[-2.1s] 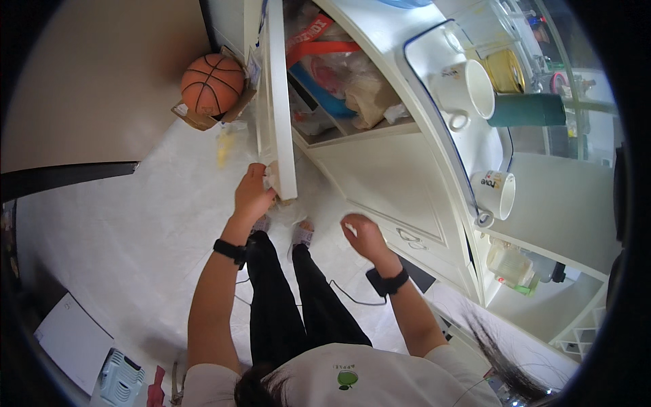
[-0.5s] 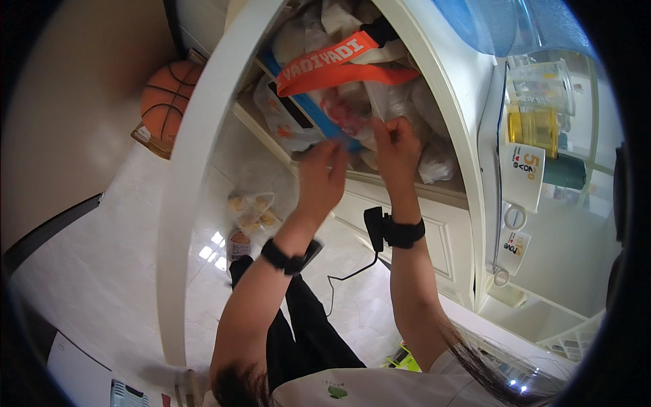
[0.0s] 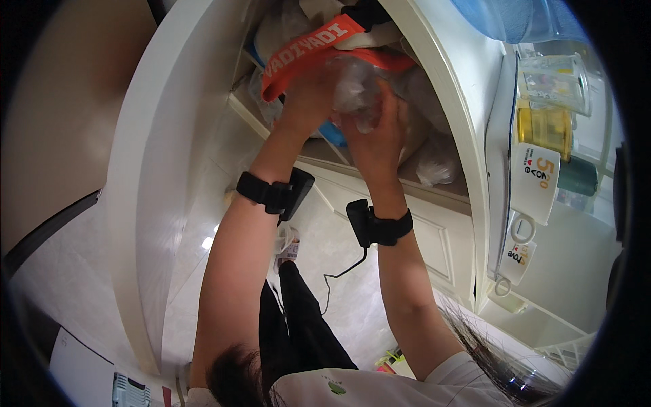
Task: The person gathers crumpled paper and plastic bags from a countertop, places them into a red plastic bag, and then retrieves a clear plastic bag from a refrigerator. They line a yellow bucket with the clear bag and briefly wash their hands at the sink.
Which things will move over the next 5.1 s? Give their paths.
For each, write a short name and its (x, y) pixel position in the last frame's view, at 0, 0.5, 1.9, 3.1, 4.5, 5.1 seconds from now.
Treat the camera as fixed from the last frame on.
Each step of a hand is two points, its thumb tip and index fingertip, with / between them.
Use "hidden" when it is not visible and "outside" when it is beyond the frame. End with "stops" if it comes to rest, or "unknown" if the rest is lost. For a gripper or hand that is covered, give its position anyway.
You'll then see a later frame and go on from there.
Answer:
white cabinet door: (168, 168) (168, 168) (168, 168) (168, 168) (168, 168) (309, 137)
clear plastic bag with green print: (356, 90) (367, 89) (359, 83) (374, 159) (366, 297) (406, 347)
left hand: (340, 79)/(334, 70) (332, 76)/(328, 83) (343, 92)/(340, 86) (346, 64)/(346, 48) (286, 252)/(290, 244) (397, 303)/(391, 269)
right hand: (346, 109)/(372, 85) (354, 98)/(355, 106) (363, 86)/(360, 85) (406, 197)/(394, 206) (392, 318)/(397, 324) (447, 348)/(436, 354)

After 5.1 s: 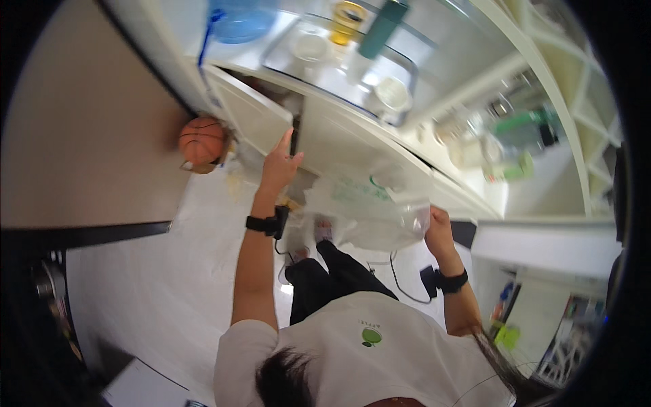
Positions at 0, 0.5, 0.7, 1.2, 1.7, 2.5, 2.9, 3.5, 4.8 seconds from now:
clear plastic bag with green print: (366, 209) (436, 272) (483, 288) (525, 264) (544, 216) (553, 182) (533, 136) (514, 86) (489, 24)
left hand: (304, 153)/(288, 135) (435, 247)/(434, 241) (482, 263)/(479, 260) (548, 245)/(553, 245) (521, 197)/(507, 189) (535, 143)/(533, 142) (514, 116)/(513, 118) (506, 73)/(505, 76) (495, 23)/(493, 21)
right hand: (420, 208)/(412, 217) (474, 275)/(482, 260) (516, 302)/(521, 282) (543, 274)/(539, 273) (573, 238)/(570, 236) (577, 187)/(576, 186) (555, 159)/(553, 157) (520, 87)/(520, 88) (492, 29)/(494, 24)

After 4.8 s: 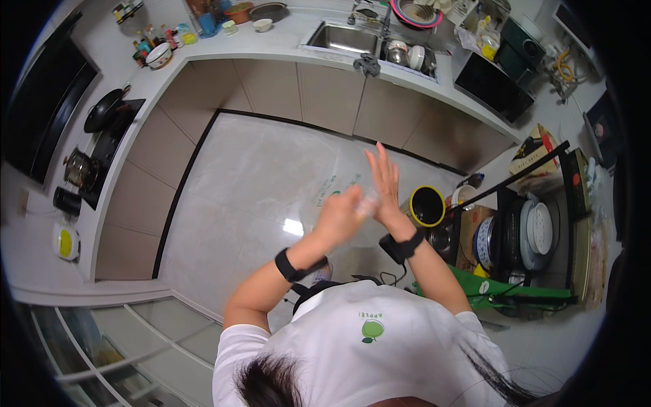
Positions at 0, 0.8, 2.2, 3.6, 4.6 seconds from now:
clear plastic bag with green print: (344, 193) (341, 226) (405, 235) (418, 227) (414, 215)
left hand: (353, 196)/(342, 196) (281, 222)/(281, 216) (374, 198)/(373, 192) (418, 215)/(418, 211) (409, 201)/(407, 193)
right hand: (368, 186)/(376, 164) (418, 221)/(418, 213) (447, 257)/(453, 253) (437, 229)/(442, 229) (429, 240)/(434, 240)

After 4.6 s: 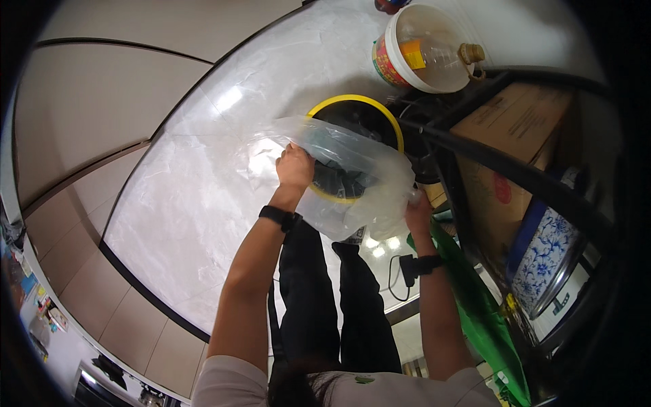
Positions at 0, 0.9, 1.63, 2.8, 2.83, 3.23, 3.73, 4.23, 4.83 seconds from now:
clear plastic bag with green print: (341, 178) (282, 172) (269, 167) (285, 167) (287, 166) (296, 165) (288, 166) (283, 169) (274, 176)
yellow-rimmed waste bucket: (353, 148) (281, 161) (279, 164) (290, 164) (291, 163) (297, 165) (286, 166) (279, 166) (279, 166)
left hand: (309, 160)/(292, 145) (300, 156)/(294, 140) (226, 132)/(226, 126) (235, 182)/(235, 174) (240, 176)/(241, 166) (221, 183)/(222, 177) (306, 176)/(298, 149) (309, 171)/(307, 149) (285, 161)/(279, 148)
right hand: (405, 196)/(413, 185) (326, 165)/(327, 150) (367, 146)/(375, 145) (342, 195)/(339, 189) (342, 192)/(339, 186) (354, 180)/(355, 170) (337, 149)/(333, 141) (342, 154)/(349, 142) (334, 159)/(338, 161)

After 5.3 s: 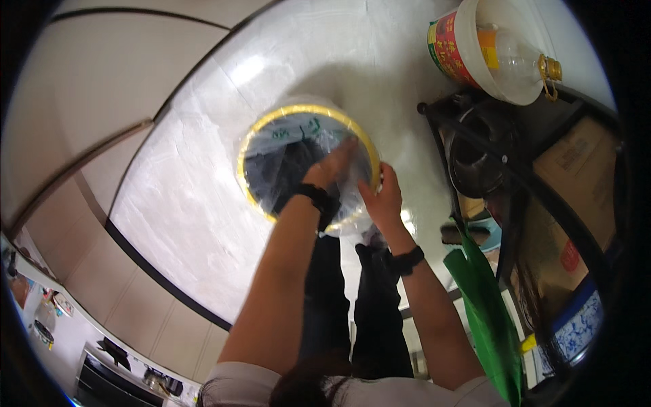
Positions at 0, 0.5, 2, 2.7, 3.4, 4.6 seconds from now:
clear plastic bag with green print: (307, 166) (318, 168) (422, 205) (410, 206) (404, 46) (404, 46)
yellow-rimmed waste bucket: (308, 169) (317, 169) (416, 203) (409, 207) (398, 49) (398, 49)
left hand: (357, 163)/(354, 147) (324, 130)/(322, 123) (425, 93)/(427, 90) (358, 200)/(351, 185) (379, 128)/(361, 109) (194, 343)/(191, 334)
right hand: (357, 184)/(377, 166) (365, 195)/(384, 175) (438, 233)/(456, 219) (438, 218)/(452, 202) (428, 235)/(430, 230) outside

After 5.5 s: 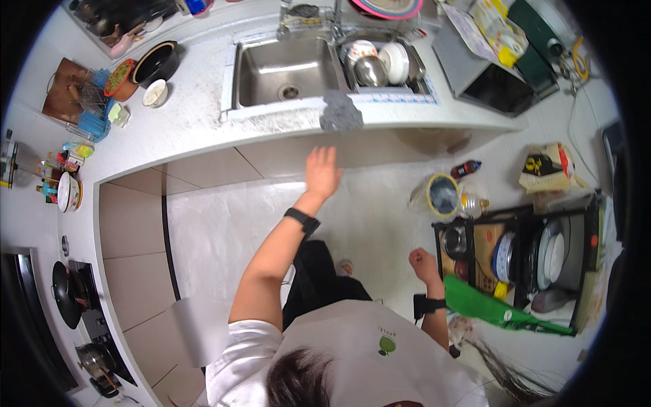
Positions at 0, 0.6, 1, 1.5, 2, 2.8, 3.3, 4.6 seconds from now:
gray dishcloth: (341, 113) (256, 121) (277, 62) (269, 71) (264, 81) (297, 49) (292, 117) (292, 117)
small white bowl of rice: (156, 94) (156, 94) (156, 94) (156, 94) (156, 94) (156, 94) (156, 94) (195, 168)
left hand: (339, 170)/(332, 148) (258, 124)/(259, 118) (264, 62)/(262, 65) (270, 53)/(271, 43) (270, 50)/(264, 47) (251, 54)/(248, 49) (256, 99)/(258, 93) (201, 190)/(211, 161)
right hand: (411, 257)/(413, 256) (344, 168)/(345, 166) (296, 85)/(302, 71) (295, 63)/(287, 56) (274, 58)/(274, 51) (345, 34)/(343, 31) (338, 84)/(334, 67) (244, 176)/(248, 171)

